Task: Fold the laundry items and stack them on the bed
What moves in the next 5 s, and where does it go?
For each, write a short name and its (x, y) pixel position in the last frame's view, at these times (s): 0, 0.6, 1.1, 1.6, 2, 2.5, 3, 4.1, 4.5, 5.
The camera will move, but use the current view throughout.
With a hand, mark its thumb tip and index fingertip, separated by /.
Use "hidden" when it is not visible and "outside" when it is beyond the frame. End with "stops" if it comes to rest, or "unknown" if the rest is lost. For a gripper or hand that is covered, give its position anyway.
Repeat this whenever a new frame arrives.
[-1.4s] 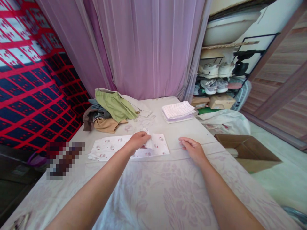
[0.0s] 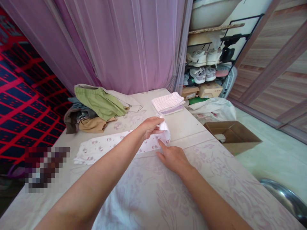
white printed pants: (125, 142) (120, 144) (121, 145) (120, 145) (119, 145) (117, 146) (126, 144) (129, 145) (134, 143) (137, 142)
left hand: (164, 120)/(162, 121) (146, 136)/(141, 139) (143, 143)/(143, 139) (141, 146)/(143, 143) (140, 146)/(142, 143) (136, 143)/(138, 138) (128, 146)/(127, 138) (94, 145)/(91, 140) (123, 146)/(123, 139) (129, 142)/(127, 139)
right hand: (159, 151)/(160, 142) (163, 153)/(166, 150) (162, 155)/(164, 151) (163, 151)/(167, 155) (153, 141)/(151, 135) (147, 145)/(147, 135) (148, 144)/(148, 135) (141, 150)/(139, 145) stops

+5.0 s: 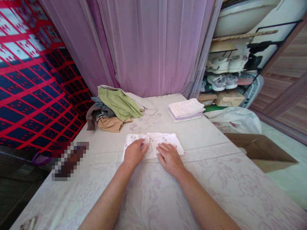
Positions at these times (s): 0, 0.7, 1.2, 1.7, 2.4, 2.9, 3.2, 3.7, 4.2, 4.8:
white printed pants: (153, 145) outside (153, 146) (150, 145) (127, 150) (130, 150) (131, 149) (135, 147) (140, 145) (159, 144)
left hand: (146, 144)/(144, 141) (132, 138)/(132, 138) (153, 154)/(151, 141) (153, 153)/(152, 141) (129, 143)/(128, 145) (127, 146)/(124, 138) (135, 145)/(136, 136) (131, 145)/(130, 136) (134, 143)/(131, 145) (155, 148)/(152, 138)
right hand: (159, 154)/(155, 150) (158, 154)/(155, 148) (180, 145)/(183, 141) (174, 139)/(175, 143) (138, 147)/(139, 148) (148, 146)/(148, 138) (139, 144)/(139, 136) (148, 142)/(148, 137) (153, 142)/(155, 145) (167, 136)/(165, 134)

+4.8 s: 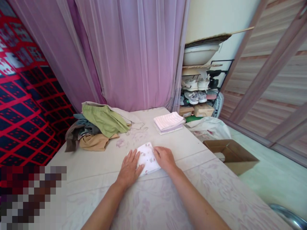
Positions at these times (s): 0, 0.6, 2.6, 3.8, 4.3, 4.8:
white printed pants: (147, 159) (147, 160) (145, 160) (167, 120) stops
pink striped pants: (169, 120) (168, 120) (117, 145) stops
left hand: (143, 165)/(140, 153) (143, 166)/(139, 153) (140, 155)/(139, 157) (165, 120)/(161, 118) (173, 121)/(169, 117) (167, 121)/(166, 119)
right hand: (154, 150)/(152, 148) (162, 130)/(162, 129) (162, 153)/(161, 155) (183, 142)/(179, 141) (181, 142)/(178, 142) (180, 143)/(176, 143)

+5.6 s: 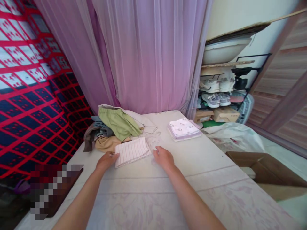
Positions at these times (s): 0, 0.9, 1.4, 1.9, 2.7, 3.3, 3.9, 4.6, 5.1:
pink striped pants: (132, 151) (154, 167) (149, 168) (155, 169) (134, 179) (134, 178) (134, 177) (147, 176) (147, 176)
left hand: (118, 154)/(113, 154) (155, 184)/(157, 173) (170, 178)/(166, 162) (138, 158)/(139, 153) (95, 182)/(88, 170) (140, 180)/(140, 167) (151, 166)/(148, 167) (188, 143)/(194, 148) (194, 150)/(194, 148)
right hand: (155, 152)/(156, 150) (177, 170)/(178, 169) (172, 169)/(169, 166) (182, 168)/(178, 165) (179, 179)/(179, 171) (155, 168)/(152, 165) (187, 165)/(184, 163) (198, 169)/(199, 152) (195, 171)/(206, 154)

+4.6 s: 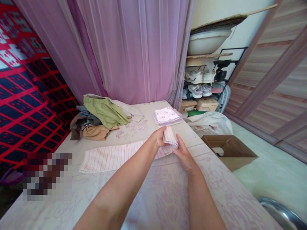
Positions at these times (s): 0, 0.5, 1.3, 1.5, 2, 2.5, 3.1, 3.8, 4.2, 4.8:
pink striped pants: (129, 154) (128, 154) (136, 154) (136, 153) (136, 152) (137, 151) (141, 152) (143, 153) (142, 153) (139, 152)
left hand: (167, 127)/(171, 131) (171, 133)/(171, 131) (165, 155)/(164, 144) (165, 154)/(164, 144) (166, 155)/(164, 143) (154, 149)/(151, 140) (137, 153)/(136, 144) (86, 164)/(82, 170) (84, 162)/(81, 168) unknown
right hand: (172, 146)/(176, 134) (171, 149)/(181, 135) (190, 142)/(188, 141) (190, 141)/(187, 141) (186, 139)/(187, 143) (185, 140)/(186, 143) (186, 141)/(189, 144) (189, 140)/(191, 143) stops

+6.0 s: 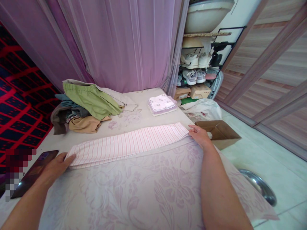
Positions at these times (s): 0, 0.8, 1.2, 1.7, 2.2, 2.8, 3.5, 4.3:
pink striped pants: (133, 142) (133, 142) (132, 142) (131, 141) (125, 144) (116, 146) (113, 148) (113, 148)
left hand: (74, 153)/(72, 158) (111, 151)/(108, 142) (159, 147)/(159, 136) (161, 144)/(163, 141) (167, 144)/(167, 135) (144, 146)/(145, 137) (136, 146)/(139, 141) (135, 147)/(136, 144)
right hand: (189, 133)/(187, 126) (184, 132)/(185, 133) (184, 133)/(185, 134) (184, 132)/(184, 133) (171, 128)/(170, 129) (148, 140)/(147, 141) (147, 135)/(145, 135) (148, 141)/(146, 134)

